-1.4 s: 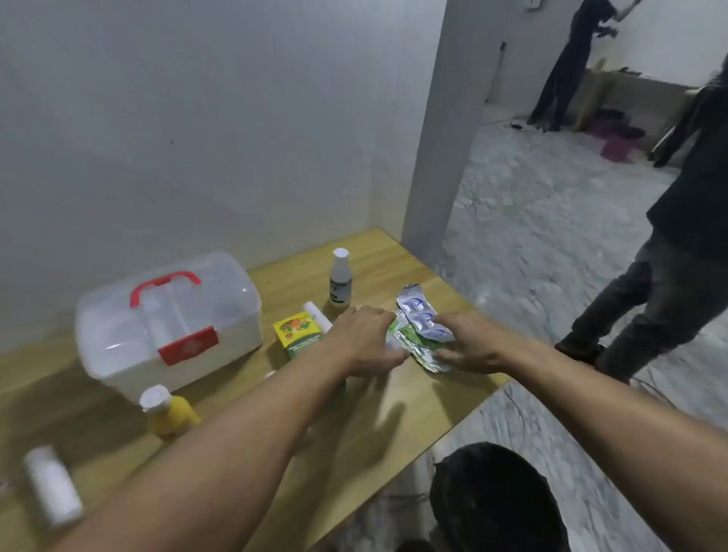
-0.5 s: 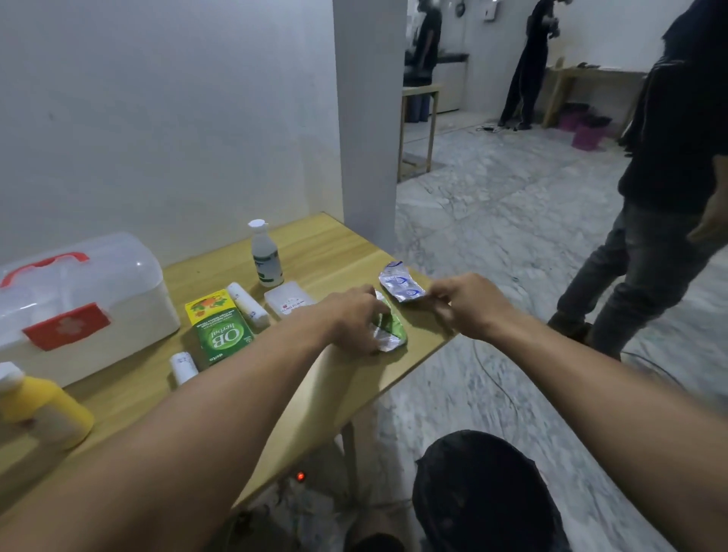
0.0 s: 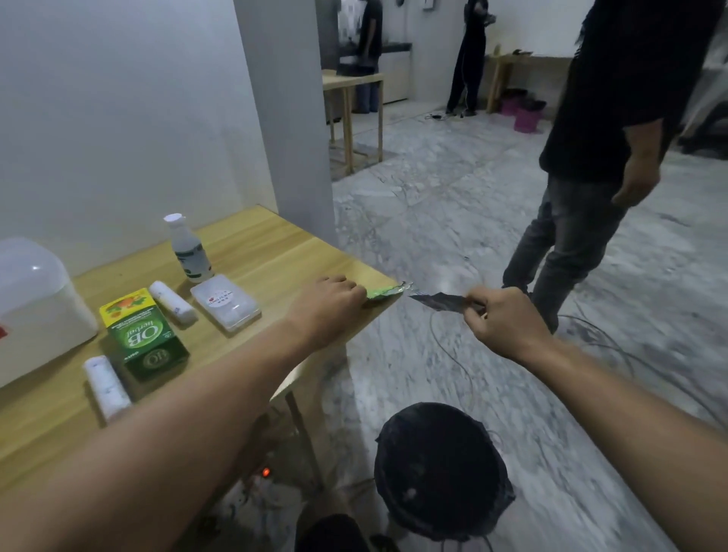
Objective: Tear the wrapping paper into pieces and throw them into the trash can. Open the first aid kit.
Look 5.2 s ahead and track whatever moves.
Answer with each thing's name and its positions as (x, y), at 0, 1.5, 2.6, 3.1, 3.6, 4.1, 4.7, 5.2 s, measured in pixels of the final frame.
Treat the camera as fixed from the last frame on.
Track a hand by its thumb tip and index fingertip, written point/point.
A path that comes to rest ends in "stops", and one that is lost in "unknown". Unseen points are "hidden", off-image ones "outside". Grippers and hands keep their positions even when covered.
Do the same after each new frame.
purple and silver wrapper: (444, 302) (420, 512) hidden hidden hidden hidden hidden hidden
green wrapper: (384, 294) (399, 518) hidden hidden hidden hidden hidden hidden
translucent first aid kit with red latch: (34, 313) (34, 313) (34, 313) (34, 313) outside outside outside outside
left hand: (358, 300)/(353, 301) (392, 304)/(373, 309) outside outside outside outside outside outside
right hand: (470, 306)/(468, 310) (395, 302)/(397, 299) (75, 322)/(92, 302) outside outside (14, 328)/outside outside outside

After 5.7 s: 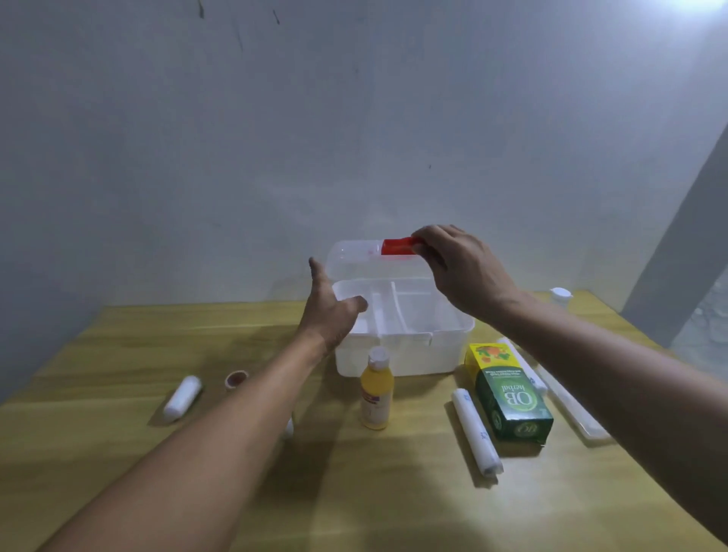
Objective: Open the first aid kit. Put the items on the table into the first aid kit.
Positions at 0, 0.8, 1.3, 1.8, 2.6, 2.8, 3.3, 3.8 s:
translucent first aid kit with red latch: (400, 307) (399, 291) (396, 285) stops
green and yellow medicine box: (507, 393) (507, 393) (507, 393) (522, 384) (426, 312) (419, 314) (409, 317) (412, 320)
left hand: (366, 301)/(324, 260) (377, 308)/(344, 285) (410, 302)/(392, 274) (406, 301)/(397, 278) (380, 299)/(380, 274) (385, 299)/(385, 277) (394, 297)/(388, 281) (403, 298)/(388, 272)
right hand: (417, 242)/(415, 238) (409, 220)/(396, 185) (472, 291)/(476, 292) (503, 394)/(525, 368) (418, 314)/(419, 297) (415, 319)/(406, 292) (422, 323)/(413, 303) (537, 360)/(547, 350)

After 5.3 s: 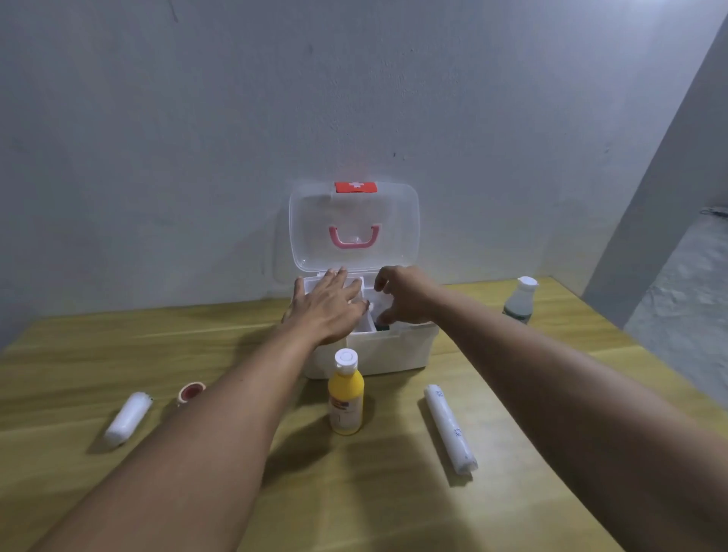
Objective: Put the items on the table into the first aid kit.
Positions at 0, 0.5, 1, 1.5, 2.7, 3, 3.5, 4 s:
white bottle with green label: (520, 302) (520, 302) (520, 302) (528, 322) (387, 313) stops
left hand: (365, 294)/(360, 272) (365, 295)/(360, 272) (365, 298)/(362, 271) (363, 296)/(360, 271) (347, 299)/(351, 279) (350, 298)/(352, 279) (350, 299)/(352, 278) (354, 305)/(348, 280)
right hand: (375, 324)/(377, 288) (377, 315)/(379, 286) (497, 332)/(500, 330) (524, 288)/(515, 273) (389, 295)/(382, 275) (390, 302)/(382, 284) (384, 309)/(382, 275) (346, 376)/(344, 352)

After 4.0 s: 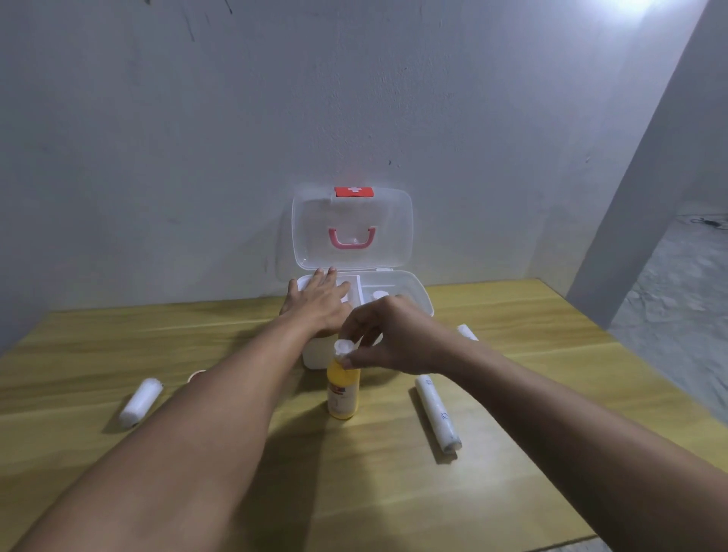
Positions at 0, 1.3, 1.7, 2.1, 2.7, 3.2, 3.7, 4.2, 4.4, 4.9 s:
yellow bottle with white cap: (342, 381) (403, 305) stops
long wrapped bandage roll: (438, 414) (438, 414) (438, 414) (446, 385) (401, 308) (398, 312) (398, 312) (398, 312) (398, 312) hidden
long wrapped bandage roll: (468, 335) (468, 335) (468, 335) (468, 335) (468, 335) (468, 335) (466, 295) (419, 305) (414, 311) hidden
left hand: (351, 300)/(346, 277) (346, 294)/(361, 274) (348, 293)/(359, 274) (364, 296)/(361, 275) (364, 298)/(359, 275) (364, 298)/(359, 274) (364, 298)/(359, 275) (364, 298)/(360, 274) (365, 299)/(360, 275) (328, 274)/(331, 280)
right hand: (343, 360)/(342, 340) (401, 287)/(404, 280) (431, 356)/(441, 354) (432, 363)/(429, 345) (398, 308)/(399, 295) (464, 308)/(451, 298) (463, 287)/(465, 260) (417, 297)/(415, 291) (416, 306)/(412, 307) (382, 306)/(383, 275)

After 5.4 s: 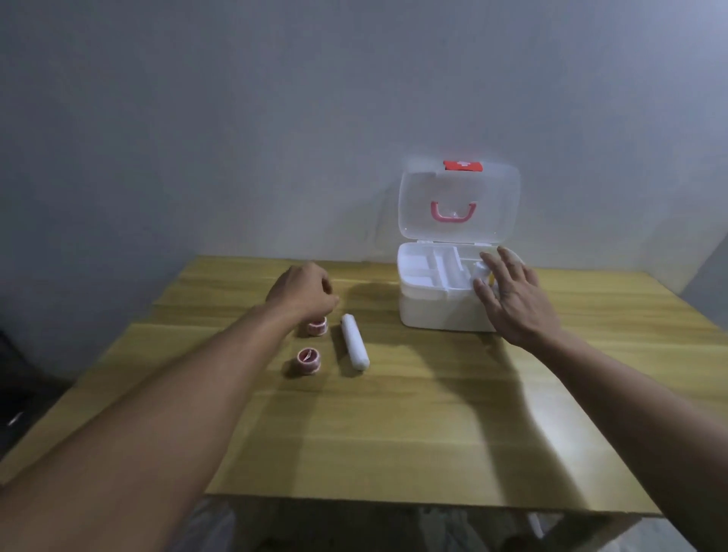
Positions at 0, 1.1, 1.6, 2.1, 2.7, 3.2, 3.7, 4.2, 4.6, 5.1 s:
slim white gauze roll: (355, 341) (334, 305) (288, 330) (396, 245) (449, 269) stops
short white gauze roll: (266, 332) (266, 332) hidden hidden (427, 265) (421, 257) stops
red and white tape roll: (308, 360) (308, 360) (308, 360) (308, 360) (308, 360) (308, 360) (308, 360) (317, 347) (353, 303) (424, 265)
left hand: (334, 298)/(333, 302) (335, 320)/(325, 318) (297, 308)/(288, 337) (402, 250)/(385, 248) (436, 247)/(431, 248) (410, 239)/(406, 231) (324, 368)/(321, 306) (320, 351)/(323, 335) (361, 314)/(360, 299) (429, 279)/(433, 266)

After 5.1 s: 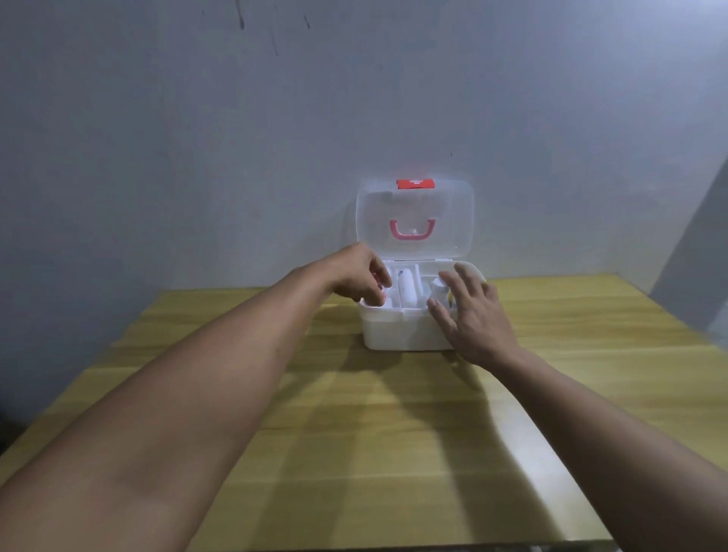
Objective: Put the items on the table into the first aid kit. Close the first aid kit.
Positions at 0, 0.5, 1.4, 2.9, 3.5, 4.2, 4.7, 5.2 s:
translucent first aid kit with red latch: (415, 266) (415, 266) (415, 266) (415, 266) (415, 268) (420, 264) (418, 298) (421, 300)
left hand: (383, 301)/(389, 286) (366, 293)/(379, 275) (369, 280)/(377, 264) (407, 279)/(381, 258) (405, 283)/(377, 262) (404, 279)/(380, 262) (363, 246)/(363, 246) (422, 325)/(395, 259)
right hand: (431, 301)/(441, 276) (431, 301)/(442, 276) (431, 301)/(442, 276) (437, 242)/(443, 213) (429, 184)/(420, 182) (429, 173)/(430, 178) (441, 287)/(439, 285) (442, 321)/(442, 263)

